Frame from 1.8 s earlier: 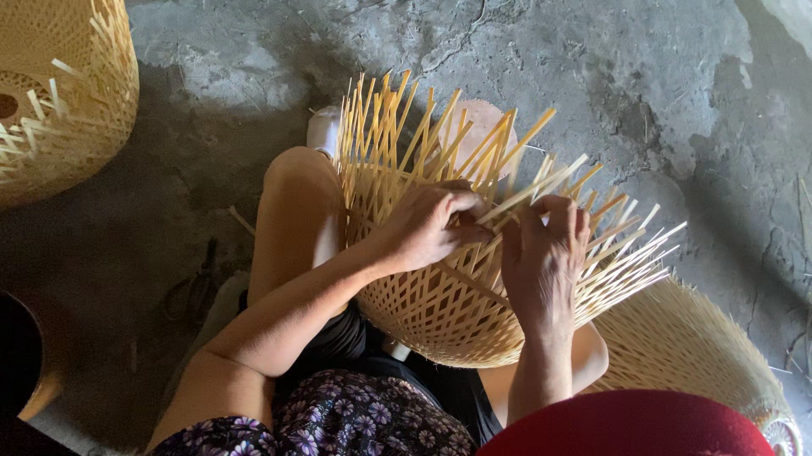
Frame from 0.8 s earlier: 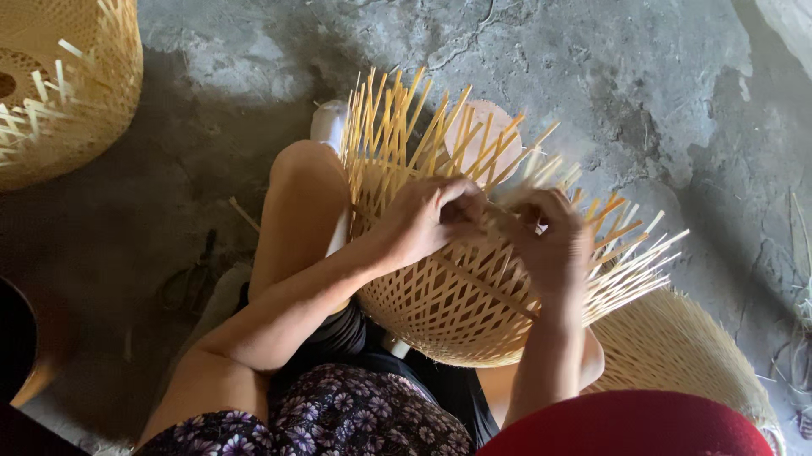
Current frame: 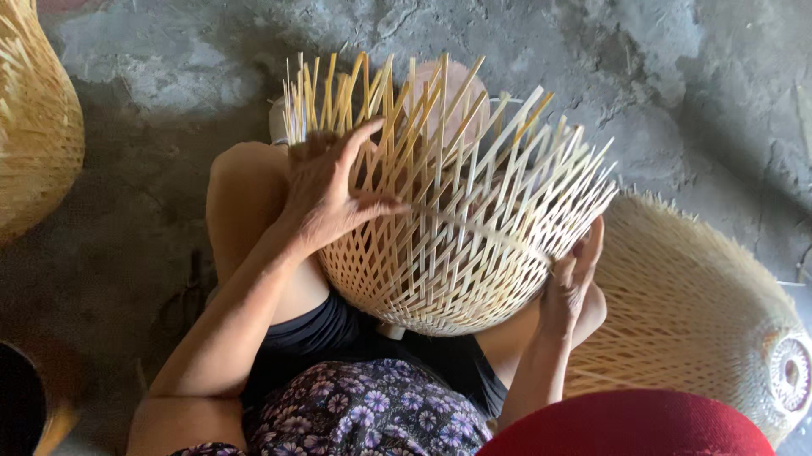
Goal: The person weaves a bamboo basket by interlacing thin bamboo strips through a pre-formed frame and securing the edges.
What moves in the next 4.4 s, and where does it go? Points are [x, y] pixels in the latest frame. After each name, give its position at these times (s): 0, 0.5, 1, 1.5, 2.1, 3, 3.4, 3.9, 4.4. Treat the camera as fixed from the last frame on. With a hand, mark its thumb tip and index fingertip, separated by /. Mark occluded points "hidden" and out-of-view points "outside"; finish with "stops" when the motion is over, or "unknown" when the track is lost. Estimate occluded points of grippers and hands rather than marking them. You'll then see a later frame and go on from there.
left hand: [408, 211]/[378, 118] [405, 196]/[358, 112] [321, 120]/[313, 108] [298, 124]/[308, 115] [339, 156]/[317, 127] [448, 235]/[458, 214] [473, 211]/[480, 177] [474, 213]/[474, 192] [477, 215]/[474, 188]
right hand: [570, 265]/[600, 218] [578, 257]/[599, 222] [581, 253]/[606, 227] [552, 256]/[568, 234] [584, 271]/[589, 269] [499, 286]/[502, 279] [503, 213]/[512, 200] [499, 201]/[508, 187] [493, 201]/[496, 201]

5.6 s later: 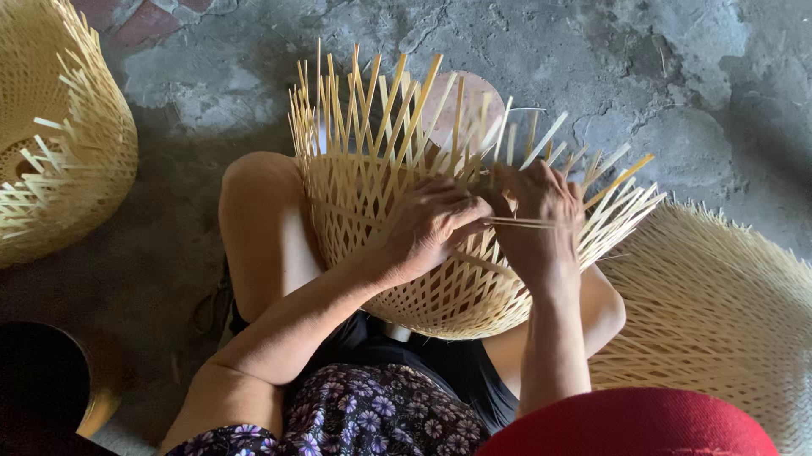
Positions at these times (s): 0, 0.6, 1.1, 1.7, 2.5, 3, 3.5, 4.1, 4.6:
left hand: [482, 222]/[486, 214] [480, 227]/[480, 221] [483, 221]/[478, 169] [467, 215]/[462, 202] [464, 221]/[463, 219] [456, 210]/[450, 180] [447, 217]/[442, 214] [440, 212]/[429, 199] [441, 219]/[429, 199]
right hand: [486, 193]/[503, 179] [485, 195]/[497, 173] [501, 196]/[510, 192] [498, 199]/[515, 196] [474, 191]/[476, 175] [485, 204]/[489, 192] [445, 193]/[451, 177] [457, 192]/[482, 145] [480, 203]/[479, 180]

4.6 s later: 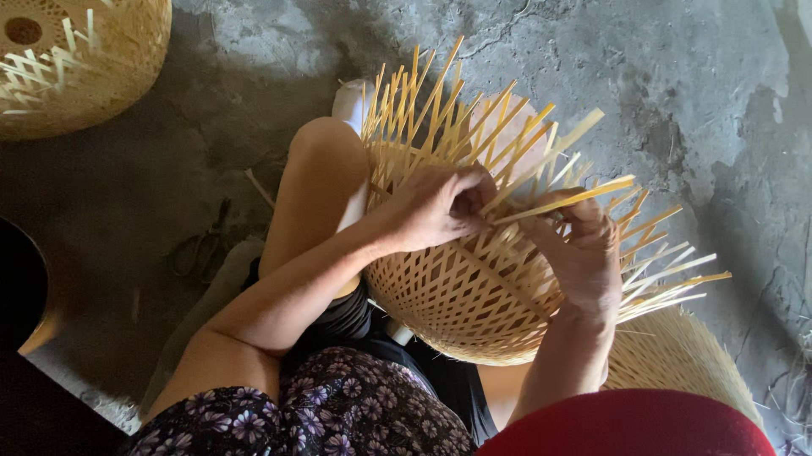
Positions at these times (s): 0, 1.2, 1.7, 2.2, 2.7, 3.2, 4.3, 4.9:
left hand: [489, 229]/[484, 207] [486, 229]/[481, 216] [470, 274]/[490, 213] [473, 250]/[485, 151] [468, 218]/[470, 172] [461, 257]/[468, 208] [504, 256]/[497, 251] [515, 260]/[511, 252]
right hand: [529, 226]/[540, 206] [501, 211]/[515, 207] [602, 285]/[648, 281] [595, 307]/[634, 290] [599, 294]/[614, 274] [601, 295]/[616, 275] [594, 290]/[610, 274] [587, 286]/[606, 270]

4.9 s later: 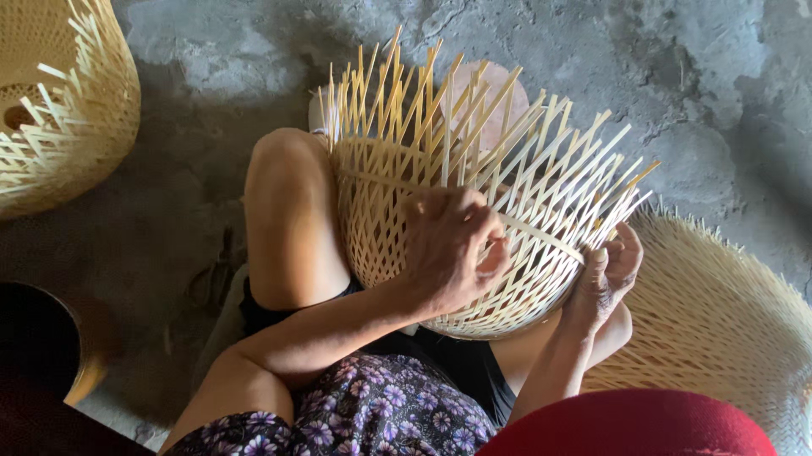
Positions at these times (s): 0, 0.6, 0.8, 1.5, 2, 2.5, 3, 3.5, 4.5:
left hand: [499, 238]/[489, 231] [379, 144]/[362, 124] [348, 122]/[332, 103] [325, 124]/[338, 116] [338, 119]/[323, 94] [445, 177]/[442, 156] [518, 215]/[539, 186] [540, 183]/[581, 138] [552, 200]/[563, 182]
right hand: [597, 249]/[622, 227] [601, 246]/[625, 227] [600, 243]/[624, 225] [594, 255]/[605, 238] [607, 261]/[607, 249] [645, 288]/[642, 274] [561, 234]/[575, 220] [528, 221]/[552, 202] [541, 225]/[554, 208]

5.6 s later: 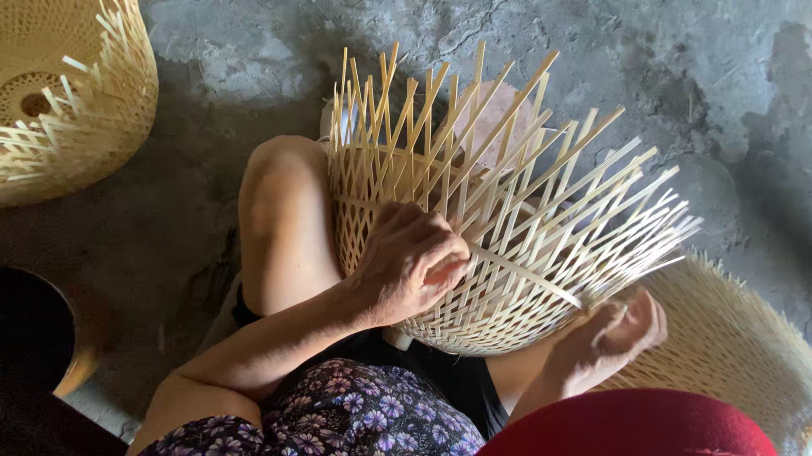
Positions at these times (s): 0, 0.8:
left hand: [464, 264]/[457, 260] [463, 257]/[495, 211]
right hand: [617, 309]/[638, 296] [483, 284]/[492, 286]

